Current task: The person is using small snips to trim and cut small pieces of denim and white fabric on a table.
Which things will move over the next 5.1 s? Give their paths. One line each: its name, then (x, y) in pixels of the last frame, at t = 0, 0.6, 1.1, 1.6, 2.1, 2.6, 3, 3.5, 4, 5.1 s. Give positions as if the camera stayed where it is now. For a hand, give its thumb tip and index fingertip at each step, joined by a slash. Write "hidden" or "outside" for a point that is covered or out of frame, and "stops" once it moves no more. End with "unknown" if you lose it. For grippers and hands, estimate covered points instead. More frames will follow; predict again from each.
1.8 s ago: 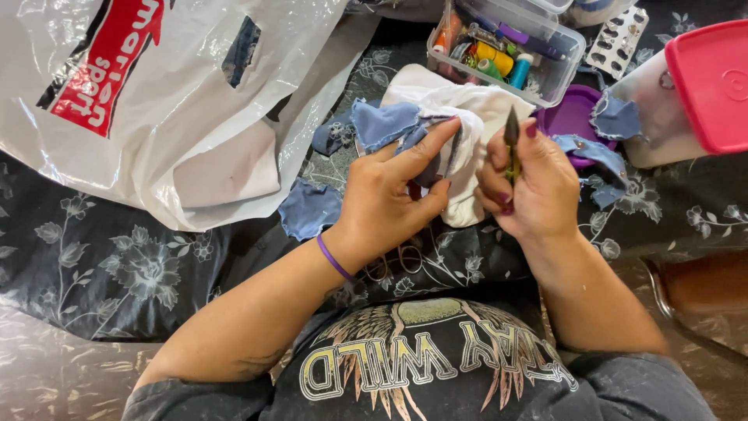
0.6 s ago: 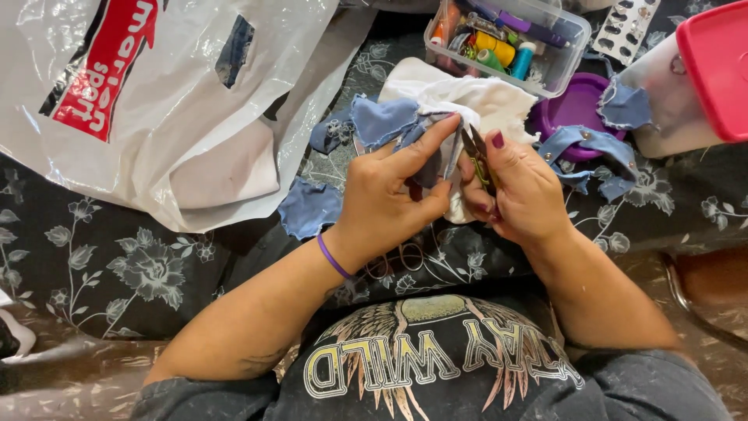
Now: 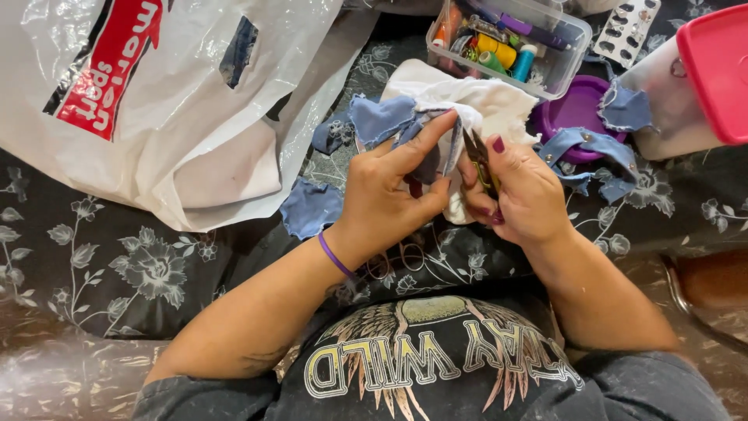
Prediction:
left hand: (438, 177)/(449, 118) (440, 181)/(454, 122) (446, 182)/(463, 130) (440, 180)/(447, 112) (439, 179)/(451, 116) (441, 181)/(460, 124) (441, 182)/(461, 123) (437, 179)/(447, 106) (438, 181)/(449, 107) (432, 186)/(448, 100)

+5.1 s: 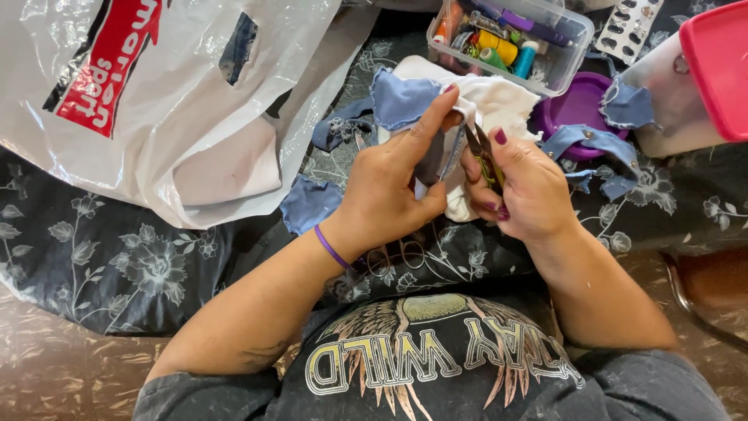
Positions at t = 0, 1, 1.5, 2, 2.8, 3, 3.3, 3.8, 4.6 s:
small thread snips: (484, 158) (486, 157) (488, 157) (485, 162) (466, 170) (464, 171) (464, 172) (496, 157) (495, 159)
left hand: (433, 183)/(448, 96) (434, 187)/(448, 91) (434, 184)/(452, 97) (434, 181)/(435, 85) (430, 165)/(406, 66) (429, 165)/(407, 65) (430, 168)/(411, 72) (432, 176)/(424, 83) (443, 180)/(441, 99)
right hand: (498, 127)/(473, 174) (499, 128)/(473, 175) (503, 125)/(475, 175) (497, 131)/(473, 180) (475, 144)/(460, 188) (473, 144)/(459, 188) (471, 144)/(458, 190) (508, 129)/(483, 178) (448, 167)/(464, 166)

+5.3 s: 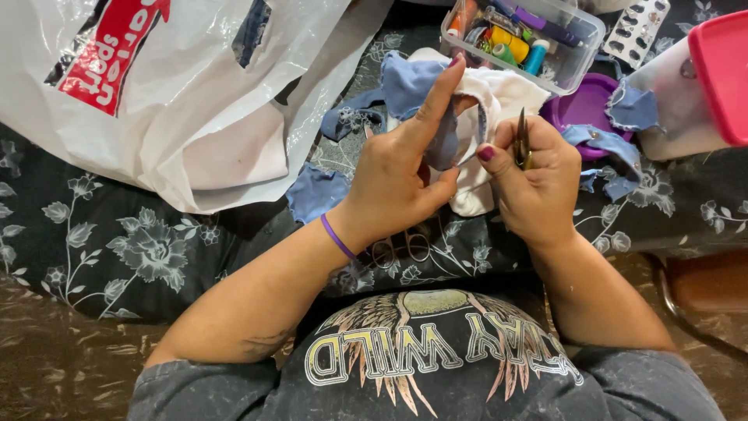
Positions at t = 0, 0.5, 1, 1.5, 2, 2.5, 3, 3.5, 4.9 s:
small thread snips: (522, 143) (532, 152) (565, 123) (513, 113) (534, 121) (512, 142) (518, 138) (555, 116) (527, 134)
left hand: (452, 163)/(453, 74) (456, 169)/(448, 60) (455, 169)/(450, 64) (460, 164)/(461, 82) (435, 166)/(467, 129) (472, 170)/(465, 129) (456, 147)/(423, 128) (456, 148)/(427, 133) (475, 157)/(475, 154)
right hand: (484, 143)/(497, 152) (508, 128)/(521, 139) (523, 111)/(532, 111) (499, 122)/(489, 127) (508, 123)/(503, 143) (491, 137)/(484, 163) (493, 145)/(494, 164) (527, 118)/(525, 132) (502, 144)/(495, 147)

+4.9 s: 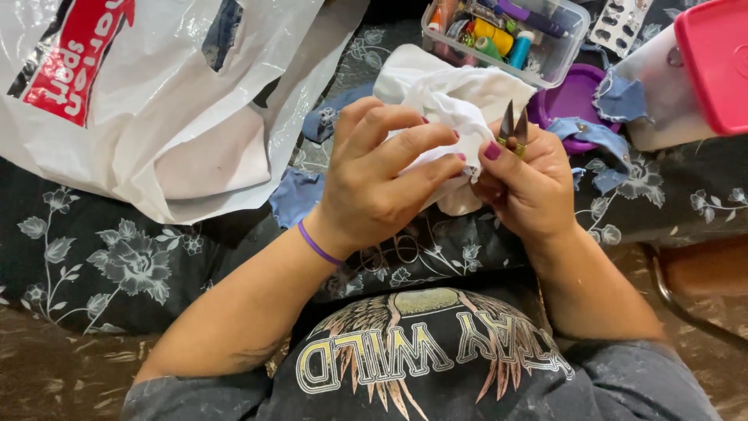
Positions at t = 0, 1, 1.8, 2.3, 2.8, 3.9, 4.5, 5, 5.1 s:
small thread snips: (513, 134) (499, 138) (532, 116) (534, 110) (524, 124) (560, 119) (542, 113) (513, 135) (505, 138)
white fabric with attached blue denim: (453, 119) (462, 117) (454, 128) (446, 127) (437, 125) (446, 122) (452, 122) (445, 130) (442, 133)
left hand: (457, 163)/(459, 159) (480, 174)/(469, 167) (416, 128)/(419, 131) (425, 166)/(432, 168) (445, 193)/(447, 182) (459, 180)/(451, 186) (476, 209)/(456, 213) (448, 237)/(446, 233) (445, 240)/(441, 238)
right hand: (488, 146)/(481, 148) (474, 146)/(474, 173) (503, 124)/(497, 149) (511, 110)/(508, 142) (496, 135)/(496, 159) (522, 134)/(526, 138) (507, 125)/(511, 135) (475, 136)/(493, 166) (468, 140)/(488, 171)

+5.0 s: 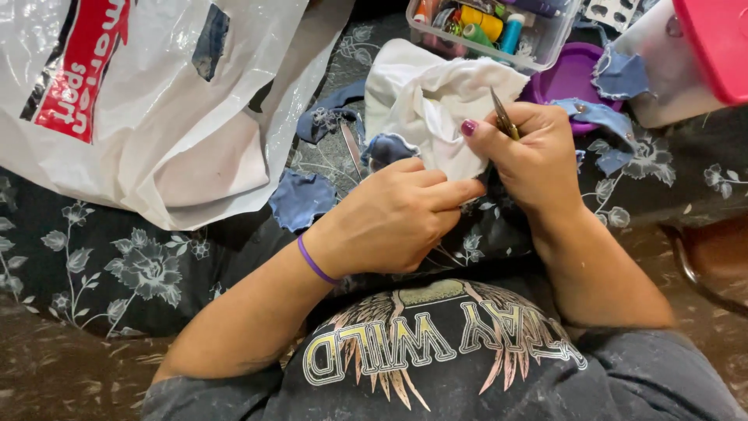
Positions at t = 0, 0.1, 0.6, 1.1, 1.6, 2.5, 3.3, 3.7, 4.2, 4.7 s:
small thread snips: (505, 119) (497, 123) (504, 153) (459, 163) (473, 168) (471, 156) (476, 156) stops
white fabric with attached blue denim: (435, 119) (433, 122) (439, 109) (433, 99) (434, 94) stops
left hand: (444, 226)/(442, 223) (442, 230)/(439, 228) (444, 184)/(433, 189) (416, 162)/(420, 169) (434, 161)/(427, 165) (439, 164)/(442, 162) (443, 170)/(442, 169) (438, 167)/(439, 169) (446, 168)/(441, 170) (444, 168)/(436, 174)
right hand: (466, 123)/(486, 153) (460, 128)/(482, 157) (529, 112)/(479, 166) (467, 154)/(474, 180) (466, 175)/(476, 160) (468, 159)/(474, 154) (468, 157)/(477, 153) stops

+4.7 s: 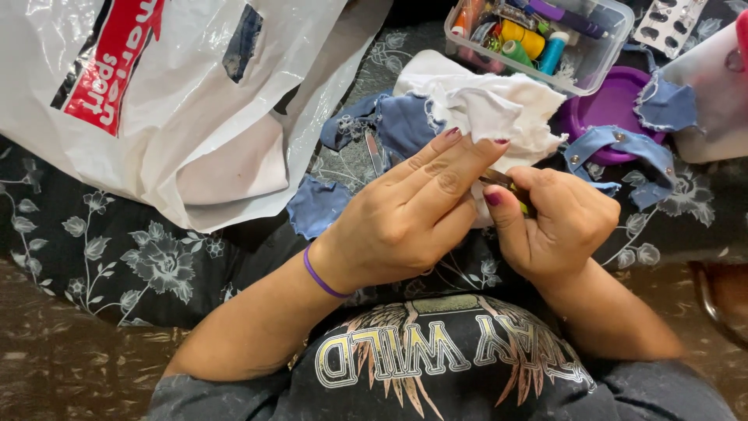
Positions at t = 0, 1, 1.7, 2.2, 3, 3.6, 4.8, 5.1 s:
small thread snips: (507, 184) (505, 181) (502, 180) (502, 181) (514, 190) (520, 197) (528, 191) (519, 203)
white fabric with attached blue denim: (467, 119) (472, 118) (472, 118) (472, 117) (473, 120) (478, 128) (471, 145) (467, 143)
left hand: (474, 205)/(463, 205) (468, 202)/(458, 207) (480, 207)/(464, 208) (472, 205)/(457, 215) (482, 213)/(476, 206) (476, 216)/(463, 222) (452, 183)/(464, 158) (464, 190)/(461, 123)
right hand: (499, 190)/(509, 180) (500, 189)/(505, 185) (502, 185)/(501, 185) (507, 189)/(503, 186) (499, 185)/(494, 186) (489, 201)/(489, 203) (477, 199)/(486, 188) (463, 210)/(473, 203)

